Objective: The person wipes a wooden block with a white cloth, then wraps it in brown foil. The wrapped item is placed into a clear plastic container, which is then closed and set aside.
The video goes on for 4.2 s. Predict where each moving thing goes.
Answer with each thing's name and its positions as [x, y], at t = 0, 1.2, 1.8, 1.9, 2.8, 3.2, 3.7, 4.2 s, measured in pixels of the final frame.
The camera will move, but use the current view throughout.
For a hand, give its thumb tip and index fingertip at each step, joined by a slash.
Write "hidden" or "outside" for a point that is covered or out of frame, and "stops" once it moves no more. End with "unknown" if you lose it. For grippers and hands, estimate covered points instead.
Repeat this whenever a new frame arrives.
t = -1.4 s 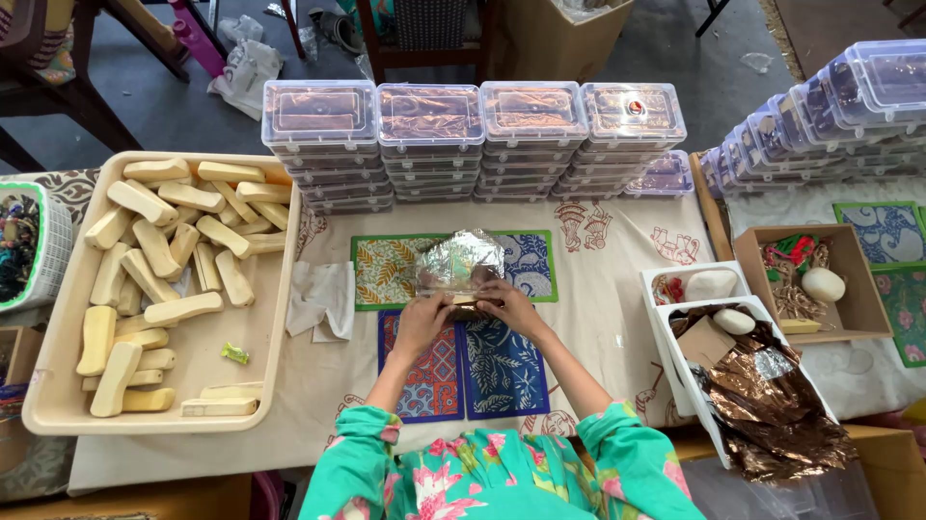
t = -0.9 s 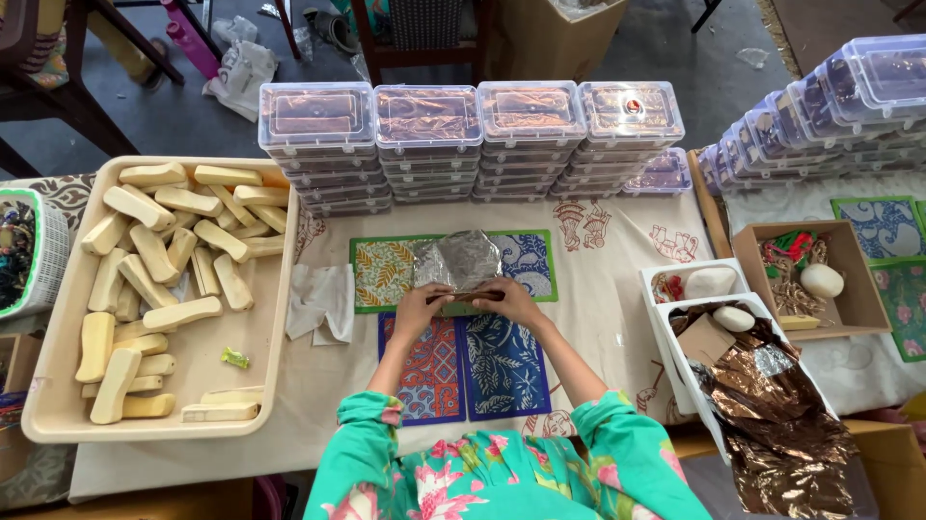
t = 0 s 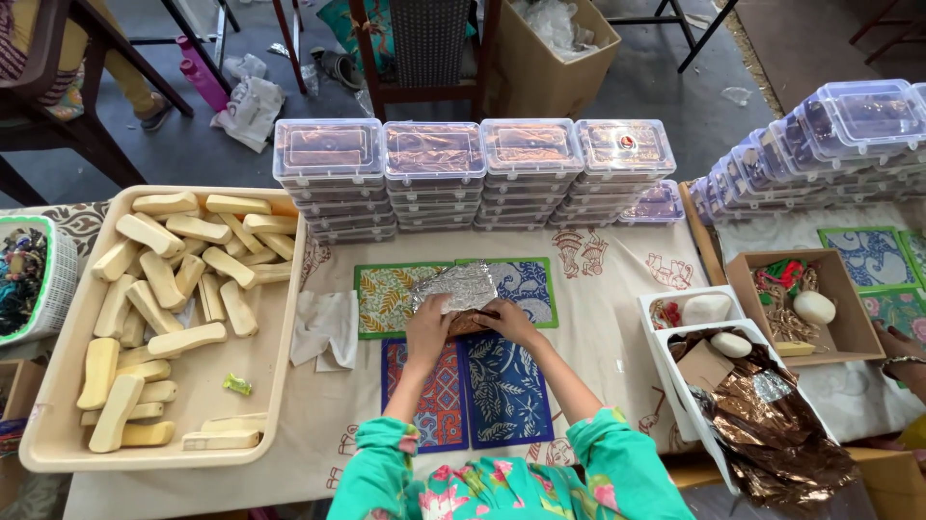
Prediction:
left hand: [455, 311]/[449, 294] [461, 333]/[469, 302] [416, 328]/[406, 311] [416, 323]/[399, 307] [437, 275]/[430, 276] [457, 303]/[451, 275] [455, 300]/[449, 282] [453, 300]/[451, 293]
right hand: [473, 318]/[481, 315] [485, 334]/[479, 300] [485, 330]/[482, 300] [488, 330]/[485, 299] [487, 329]/[483, 298] [485, 330]/[481, 296] [482, 307]/[503, 264] [482, 307]/[484, 295]

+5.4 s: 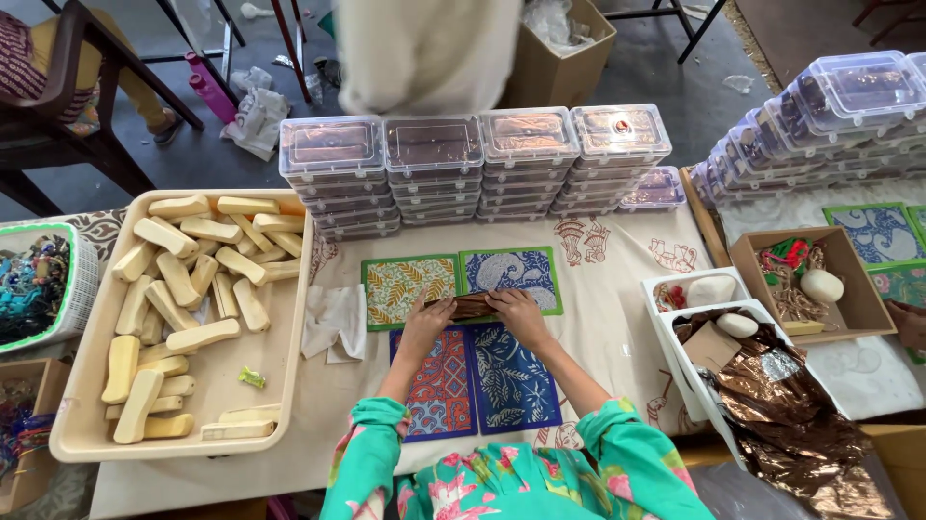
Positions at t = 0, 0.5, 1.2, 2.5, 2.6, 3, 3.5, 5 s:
brown foil sheet: [472, 308] [469, 321] [468, 315] [472, 313] [474, 312] [471, 311] [469, 308] [461, 236]
left hand: [449, 319]/[454, 301] [447, 325]/[447, 314] [439, 307]/[419, 291] [461, 322]/[472, 309] [466, 323]/[473, 309] [457, 326]/[466, 308] [457, 320]/[460, 301] [447, 244]/[449, 230]
right hand: [496, 312]/[486, 295] [494, 316]/[491, 306] [492, 308]/[488, 299] [485, 328]/[483, 301] [488, 322]/[484, 306] [488, 321]/[484, 306] [487, 314]/[481, 301] [476, 233]/[469, 223]

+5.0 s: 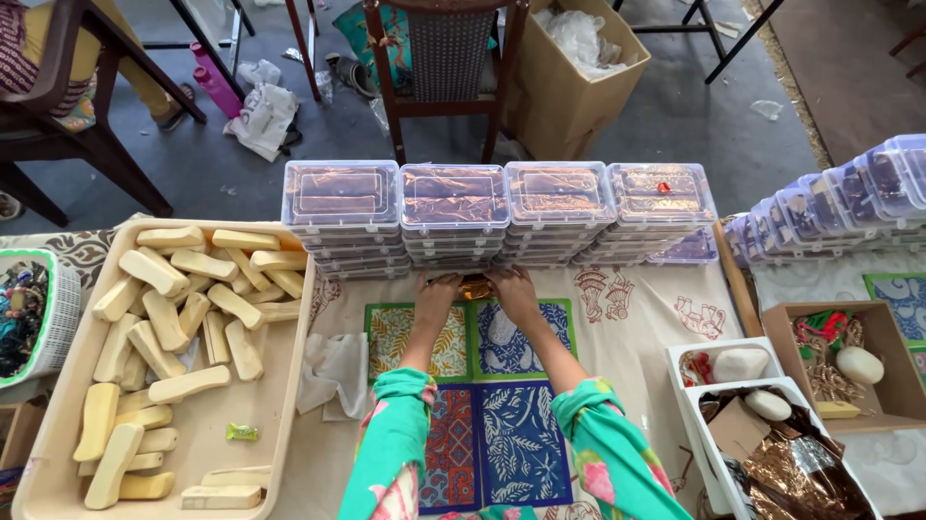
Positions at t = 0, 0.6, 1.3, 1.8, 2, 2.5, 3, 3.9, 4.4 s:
left hand: [457, 291]/[461, 275] [457, 289]/[455, 275] [443, 387]/[431, 364] [489, 418]/[470, 374] [489, 419]/[469, 376] [489, 422]/[469, 378] [490, 425]/[472, 381] [314, 346]/[290, 325] [258, 370]/[260, 363]
right hand: [491, 283]/[484, 271] [488, 286]/[490, 277] [469, 379]/[484, 342] [671, 373]/[711, 364] [724, 427]/[755, 422] [705, 409]/[737, 402] [702, 411]/[755, 396] [453, 385]/[466, 349] [452, 385]/[466, 351]

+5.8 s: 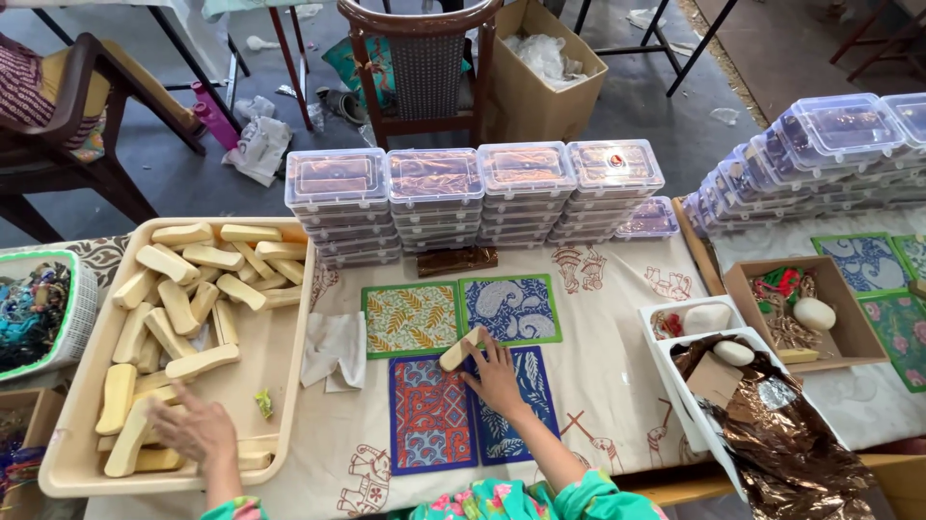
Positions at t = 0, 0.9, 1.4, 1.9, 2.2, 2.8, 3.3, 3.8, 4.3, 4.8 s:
wooden block: [463, 348] [459, 358] [482, 346] [489, 345] [487, 343] [483, 330] stops
wooden block: [132, 436] [266, 353] [455, 368] [458, 365] [457, 366] [448, 340] [446, 343] [451, 340] [444, 339] [434, 341]
white cloth: [334, 350] [334, 350] [334, 350] [340, 342] [338, 337] [392, 323] [524, 314] [468, 372] [475, 363] [489, 334]
left hand: [209, 400]/[180, 387] [289, 365]/[251, 357] [443, 386]/[437, 368] [370, 352]/[357, 323] [376, 352]/[365, 348] [429, 333]/[421, 326] [442, 368]/[440, 344] [450, 349]/[439, 340] [451, 349]/[429, 333] [469, 337]/[469, 335]
right hand: [461, 374]/[465, 338] [468, 365]/[475, 329] [487, 349]/[491, 339] [476, 374]/[485, 348] [461, 386]/[466, 342] [449, 324]/[452, 304] [557, 319]/[543, 300] [468, 340]/[471, 322] [480, 348]/[486, 335] [507, 330]/[510, 307]

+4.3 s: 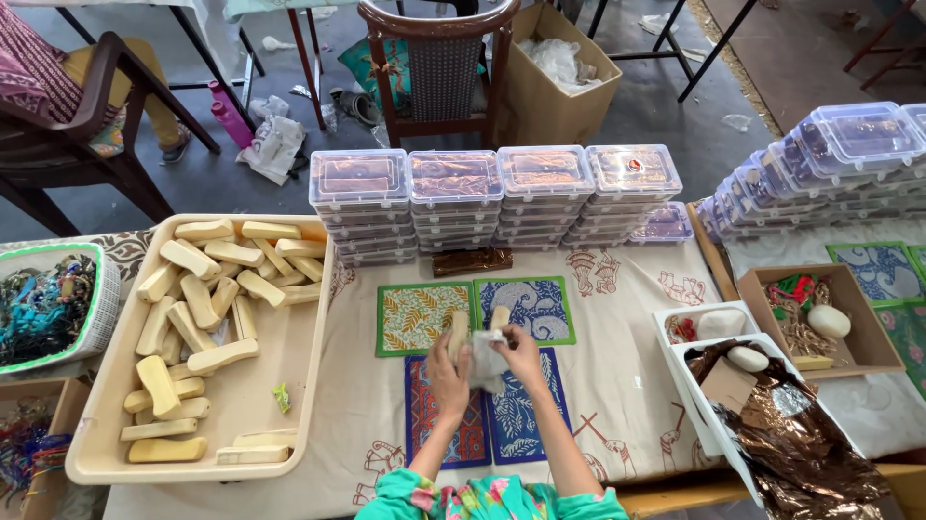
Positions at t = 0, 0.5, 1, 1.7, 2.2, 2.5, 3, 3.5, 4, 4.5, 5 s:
wooden block: [457, 335] [447, 336] [447, 336] [447, 336] [455, 322] [437, 326] [492, 330] [470, 326] [491, 350] [474, 323] [495, 352]
white cloth: [486, 360] [501, 331] [507, 325] [513, 308] [532, 322] [541, 319] [506, 335] [493, 338] [514, 330] [478, 357] [519, 328]
left hand: [462, 346]/[441, 331] [480, 335]/[480, 334] [516, 351]/[506, 320] [522, 342]/[511, 326] [474, 319]/[474, 309] [443, 343]/[435, 323] [506, 370]/[508, 356] [456, 330]/[446, 300] [489, 355]/[481, 339] [474, 366]/[435, 330] [481, 362]/[485, 343]
right hand: [490, 347]/[496, 334] [518, 328]/[521, 306] [515, 321]/[514, 300] [548, 313]/[506, 307] [551, 314]/[516, 301] [557, 312]/[528, 299] [514, 316]/[503, 315] [491, 323]/[485, 329] [530, 316]/[519, 318] [487, 336]/[480, 336] [514, 316]/[513, 318]

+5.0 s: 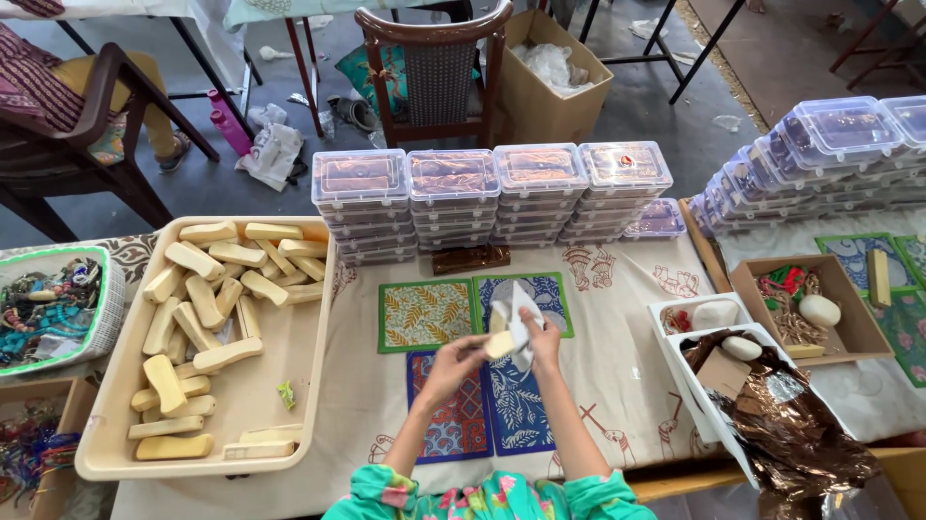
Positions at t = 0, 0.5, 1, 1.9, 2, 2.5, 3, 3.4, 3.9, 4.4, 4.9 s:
wooden block: [501, 344] [453, 313] [508, 332] [467, 300] [458, 303] [510, 341] [464, 309] [515, 341] [476, 300] [490, 327] [468, 306]
white cloth: [524, 321] [476, 342] [521, 307] [485, 331] [485, 333] [506, 308] [485, 336] [527, 308] [489, 328] [515, 305] [493, 331]
left hand: [486, 354]/[490, 336] [478, 345]/[449, 308] [501, 352]/[499, 333] [487, 343]/[459, 300] [482, 337]/[440, 295] [511, 357]/[498, 328] [489, 342]/[431, 301] [504, 357]/[500, 330] [481, 341]/[445, 304] [475, 328]/[469, 302] [490, 343]/[445, 297]
right hand: [518, 310]/[516, 313] [478, 329]/[475, 322] [529, 300]/[523, 295] [493, 314]/[485, 317] [482, 318]/[477, 317] [520, 304]/[512, 309] [486, 324]/[481, 320] [532, 308]/[529, 307] [489, 320]/[488, 315] [516, 298]/[514, 299] [492, 319]/[486, 315]

